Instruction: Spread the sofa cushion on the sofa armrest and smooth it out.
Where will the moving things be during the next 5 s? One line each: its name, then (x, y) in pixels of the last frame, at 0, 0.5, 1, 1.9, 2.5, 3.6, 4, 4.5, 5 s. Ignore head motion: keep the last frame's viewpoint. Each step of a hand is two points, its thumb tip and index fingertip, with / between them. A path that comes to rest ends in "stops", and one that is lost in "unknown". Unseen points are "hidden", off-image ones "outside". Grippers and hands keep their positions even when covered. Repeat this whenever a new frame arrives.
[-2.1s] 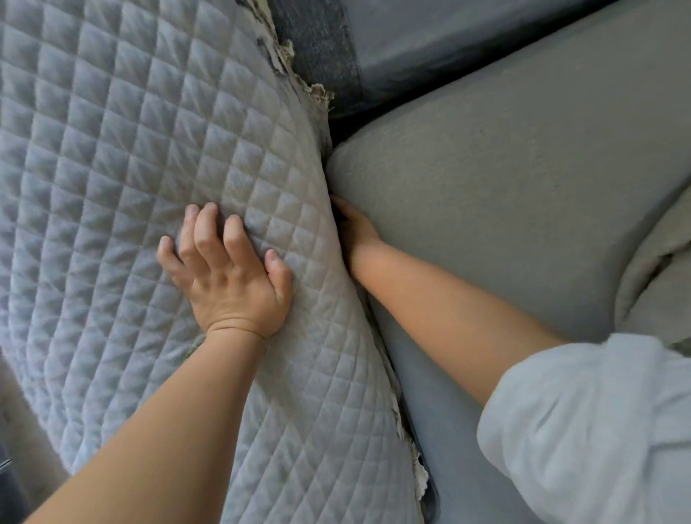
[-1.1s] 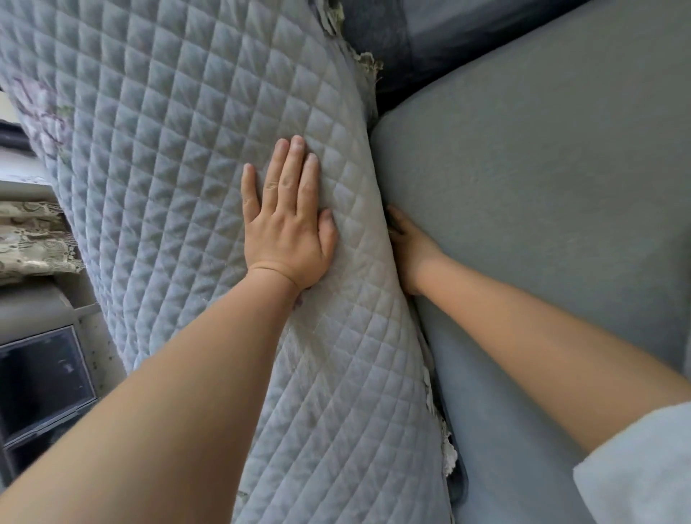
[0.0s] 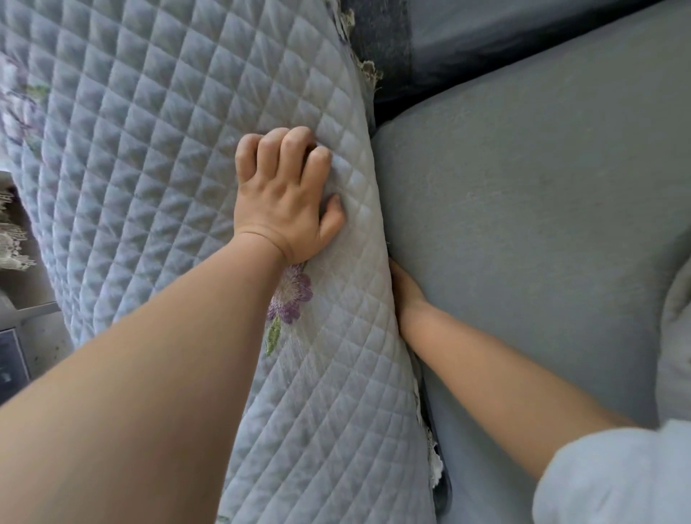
grey sofa seat cushion: (551, 238) (551, 238) (551, 238) (551, 238) (551, 238) (551, 238) (551, 238) (551, 238) (555, 357)
left hand: (327, 193)/(311, 158) (330, 190)/(310, 157) (327, 190)/(308, 159) (375, 363)/(358, 307) (391, 434)/(377, 383) outside outside outside outside
right hand: (369, 285)/(355, 251) (405, 348)/(387, 316) (424, 402)/(390, 361) outside/(440, 509) (491, 456)/(489, 442) outside outside/(435, 498) (424, 519)/(408, 473) (422, 515)/(408, 475)

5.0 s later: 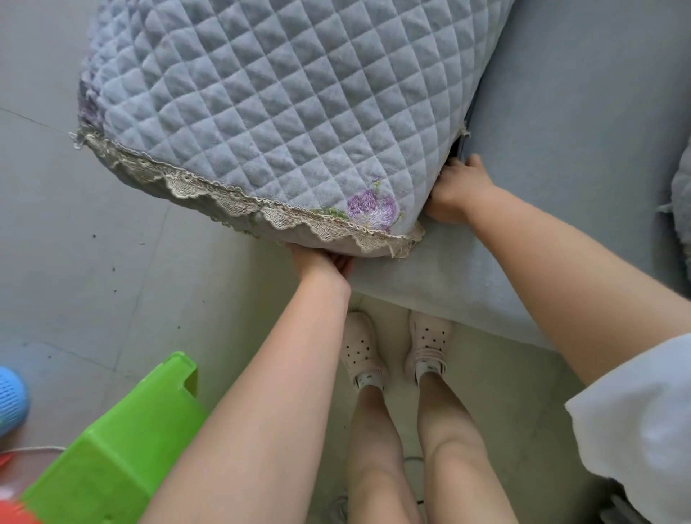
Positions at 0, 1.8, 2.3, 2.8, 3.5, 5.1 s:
grey sofa seat cushion: (588, 130) (569, 240) (626, 231) outside outside outside
large quilted seat cover with lace trim: (682, 205) (682, 205) (682, 205) (682, 205) (682, 205) outside
left hand: (307, 236)/(321, 233) (345, 275)/(372, 293) unknown
right hand: (411, 194)/(407, 171) (426, 293)/(445, 286) (494, 261)/(510, 284) outside unknown

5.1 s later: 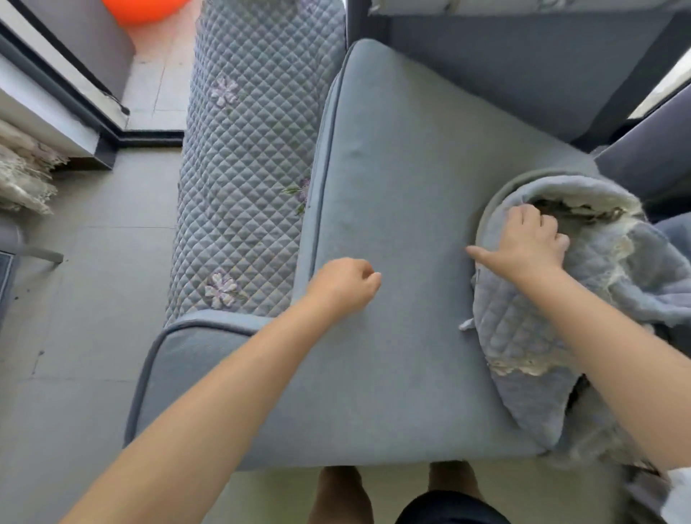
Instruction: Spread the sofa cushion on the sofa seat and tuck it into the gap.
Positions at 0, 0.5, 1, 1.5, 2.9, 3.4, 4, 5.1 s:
large quilted seat cover with lace trim: (578, 303) (596, 318) (612, 315) outside (564, 256) (527, 261) (675, 237) (633, 261)
left hand: (374, 270)/(367, 278) (546, 247)/(496, 234) (535, 218)/(546, 206) unknown
right hand: (470, 246)/(512, 211) (620, 250)/(636, 212) (632, 257)/(631, 256) unknown

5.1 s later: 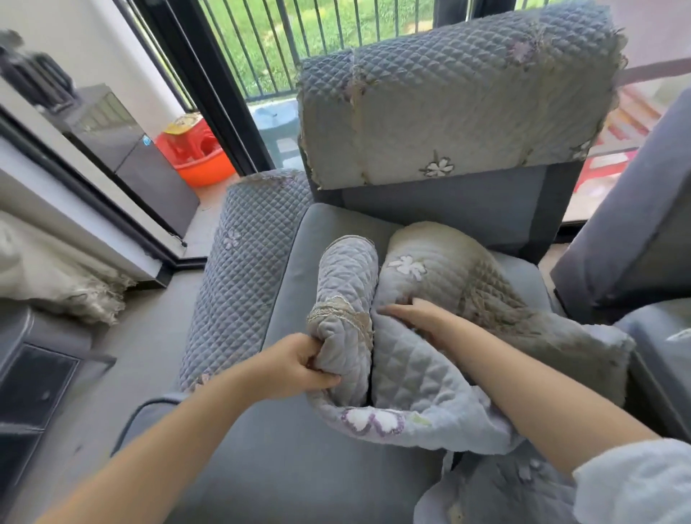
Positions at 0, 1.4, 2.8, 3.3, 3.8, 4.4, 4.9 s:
large quilted seat cover with lace trim: (443, 362) (469, 147) (409, 340) (408, 342) (460, 367) (508, 388) (489, 407)
left hand: (346, 381)/(328, 378) outside (304, 351)/(299, 360) (312, 391)/(302, 391) (375, 318)/(386, 338) (428, 372)/(433, 374) (395, 315)/(387, 322)
right hand: (373, 307)/(386, 320) outside (344, 307)/(380, 310) (367, 329)/(370, 322) (460, 363)/(441, 364) (524, 364)/(562, 360) (546, 427)/(561, 422)

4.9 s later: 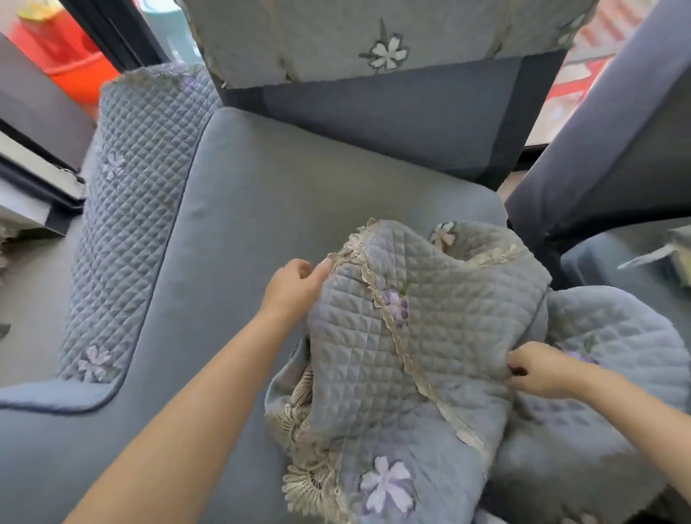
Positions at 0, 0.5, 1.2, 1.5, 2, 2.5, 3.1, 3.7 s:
large quilted seat cover with lace trim: (443, 367) (452, 374) hidden outside (32, 370) (106, 345) outside (63, 387)
left hand: (327, 260)/(318, 269) (347, 335)/(355, 329) unknown
right hand: (505, 380)/(524, 377) (507, 335)/(505, 354) unknown

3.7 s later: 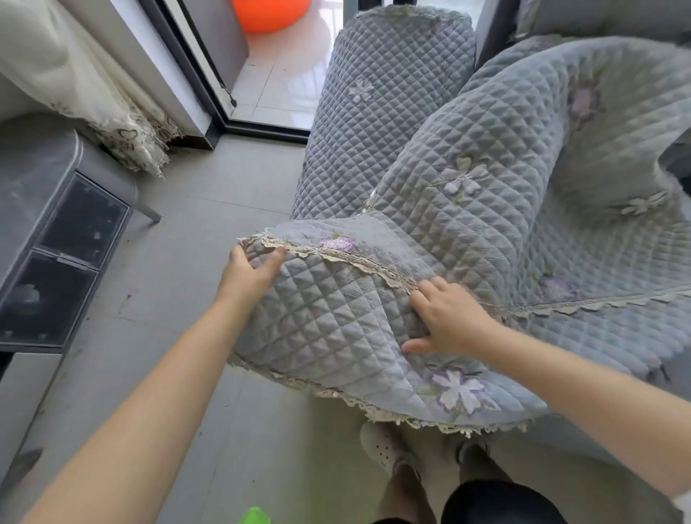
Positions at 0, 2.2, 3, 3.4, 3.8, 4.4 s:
large quilted seat cover with lace trim: (486, 248) (451, 233) (424, 259) (438, 267) (466, 273) (458, 287)
right hand: (400, 349)/(418, 304) (354, 252)/(349, 229) (373, 257)/(391, 259) (421, 258)/(440, 268) (377, 324)/(403, 300) (386, 400)/(406, 377)

